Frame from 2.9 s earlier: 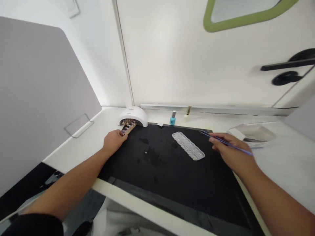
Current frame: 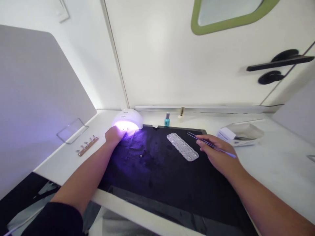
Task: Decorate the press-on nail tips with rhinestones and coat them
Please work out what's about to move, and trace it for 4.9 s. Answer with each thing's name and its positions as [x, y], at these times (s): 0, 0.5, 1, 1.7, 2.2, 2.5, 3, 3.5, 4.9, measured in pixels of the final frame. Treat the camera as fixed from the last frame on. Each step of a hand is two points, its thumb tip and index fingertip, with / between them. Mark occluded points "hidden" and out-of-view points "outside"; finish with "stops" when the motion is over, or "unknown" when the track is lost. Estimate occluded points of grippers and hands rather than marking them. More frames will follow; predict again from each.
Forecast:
cardboard nail strip with one teal tip: [121, 128] [117, 137] [126, 156] [160, 174] [165, 177] stops
cardboard nail strip with silver tips: [125, 130] [121, 140] [129, 164] [161, 185] [163, 186] [165, 189] [162, 187] stops
blue tweezers: [212, 145] [213, 146] [213, 145] [211, 146] [213, 150] [214, 149] [209, 151] [207, 157] [198, 154]
small white wipe pad: [156, 126] [156, 126] [156, 126] [156, 126] [156, 126] [156, 126] [156, 126] hidden [150, 146]
left hand: [122, 131]/[119, 129] [111, 146]/[106, 145] [115, 170]/[111, 167] [142, 182]/[145, 170] [146, 186]/[149, 174] [144, 193]/[152, 173] [151, 129]/[153, 130] unknown
right hand: [197, 140]/[195, 137] [197, 140]/[194, 136] [197, 140]/[196, 136] [197, 141]/[195, 137] [200, 143]/[195, 138] [202, 142]/[198, 138] [201, 145]/[195, 142] [204, 150]/[195, 150] [181, 186]/[177, 177]

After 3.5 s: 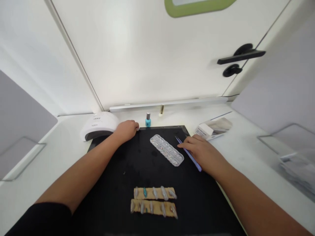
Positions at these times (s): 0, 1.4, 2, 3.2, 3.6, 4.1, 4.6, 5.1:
cardboard nail strip with one teal tip: [155, 193] [155, 193] [136, 180] [134, 183] stops
blue tweezers: [189, 154] [182, 153] stops
small white wipe pad: hidden [131, 160] [124, 153] [149, 169] [149, 170] [147, 170] [147, 170] [144, 169]
right hand: [186, 147]/[177, 147] [169, 195]/[165, 185] [151, 170]/[147, 166] [156, 194]/[145, 175] [155, 194]/[146, 175] [154, 194]/[145, 174] [153, 194]/[144, 173] [154, 194]/[143, 172]

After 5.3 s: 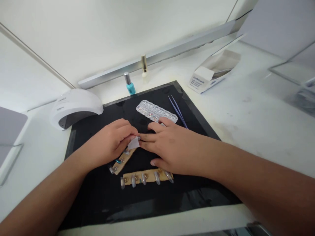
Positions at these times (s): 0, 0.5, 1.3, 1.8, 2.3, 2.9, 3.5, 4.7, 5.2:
small white wipe pad: [133, 142] [135, 143] [139, 144] [135, 144] [128, 142] [131, 150] [130, 150] [131, 149] [125, 147]
left hand: [133, 133]/[136, 138] [136, 136]/[138, 138] [138, 135]/[139, 140] [133, 135]/[134, 140] [127, 133]/[128, 138] [131, 143]/[135, 145] [132, 141]/[134, 146] [131, 139]/[133, 145] [124, 137]/[125, 143]
right hand: [149, 161]/[139, 145] [149, 161]/[140, 146] [150, 161]/[148, 150] [149, 161]/[142, 147] [151, 159]/[135, 142] [153, 163]/[141, 153] [151, 162]/[139, 152] [150, 162]/[139, 151] [150, 164]/[133, 148]

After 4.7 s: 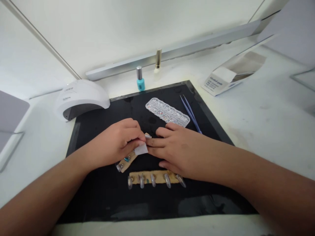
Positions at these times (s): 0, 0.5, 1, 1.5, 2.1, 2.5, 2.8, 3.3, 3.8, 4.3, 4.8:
small white wipe pad: [141, 149] [133, 145] [131, 142] [121, 122] [121, 117] [127, 123] [125, 132] [130, 152] [131, 152] stops
left hand: [142, 138]/[143, 144] [133, 135]/[134, 141] [132, 131]/[133, 138] [127, 115]/[124, 118] [123, 109]/[122, 112] [126, 114]/[125, 117] [127, 127]/[124, 126] [130, 146]/[135, 148] [131, 146]/[134, 152] stops
right hand: [158, 163]/[146, 151] [157, 165]/[140, 147] [158, 166]/[140, 147] [162, 156]/[149, 152] [166, 157]/[146, 159] [161, 162]/[140, 153] [160, 161]/[139, 155] [155, 160]/[135, 154] [150, 178]/[132, 153] [146, 179]/[134, 153] [145, 183]/[133, 155]

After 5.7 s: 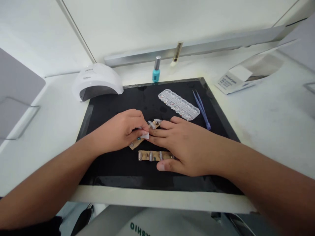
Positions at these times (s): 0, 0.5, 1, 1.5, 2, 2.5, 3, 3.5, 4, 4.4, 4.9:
cardboard nail strip with silver tips: [160, 156] [160, 156] [160, 156] [167, 153] [148, 105] [142, 105] stops
small white wipe pad: [145, 135] [134, 127] [127, 123] [119, 115] [105, 117] [125, 120] [135, 136] [137, 139] [135, 137] [136, 139] [128, 132]
left hand: [145, 128]/[145, 134] [136, 123]/[135, 127] [128, 118]/[126, 122] [120, 109]/[120, 115] [104, 106]/[107, 115] [125, 116]/[126, 121] [138, 130]/[138, 136] [138, 133]/[140, 139] [136, 131]/[135, 137] [136, 132]/[136, 138] [127, 126]/[128, 131]
right hand: [153, 165]/[144, 139] [161, 174]/[146, 138] [186, 173]/[185, 159] [194, 154]/[195, 158] [166, 106]/[164, 104] [171, 119]/[162, 102] [154, 171]/[144, 147] [141, 169]/[136, 139] stops

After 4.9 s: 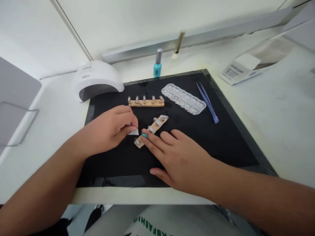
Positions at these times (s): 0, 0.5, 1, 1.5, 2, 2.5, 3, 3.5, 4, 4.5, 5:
small white wipe pad: [134, 131] [136, 144] [137, 145] [134, 143] [137, 146] [130, 138] [134, 143] [122, 122] [123, 111] [122, 106] [134, 94]
left hand: [133, 125]/[134, 131] [137, 136]/[139, 141] [139, 139]/[139, 145] [134, 136]/[135, 142] [137, 139]/[136, 146] [130, 133]/[130, 139] [133, 136]/[133, 142] [124, 116]/[122, 122] [122, 105]/[121, 109] [121, 101]/[121, 105] [133, 88]/[132, 93]
right hand: [149, 167]/[142, 138] [153, 174]/[144, 150] [143, 173]/[134, 145] [143, 173]/[136, 145] [143, 173]/[138, 145] [143, 173]/[135, 144] [143, 173]/[135, 143] [148, 176]/[138, 147] [187, 157]/[172, 148] [180, 112]/[165, 107] [179, 120]/[166, 108]

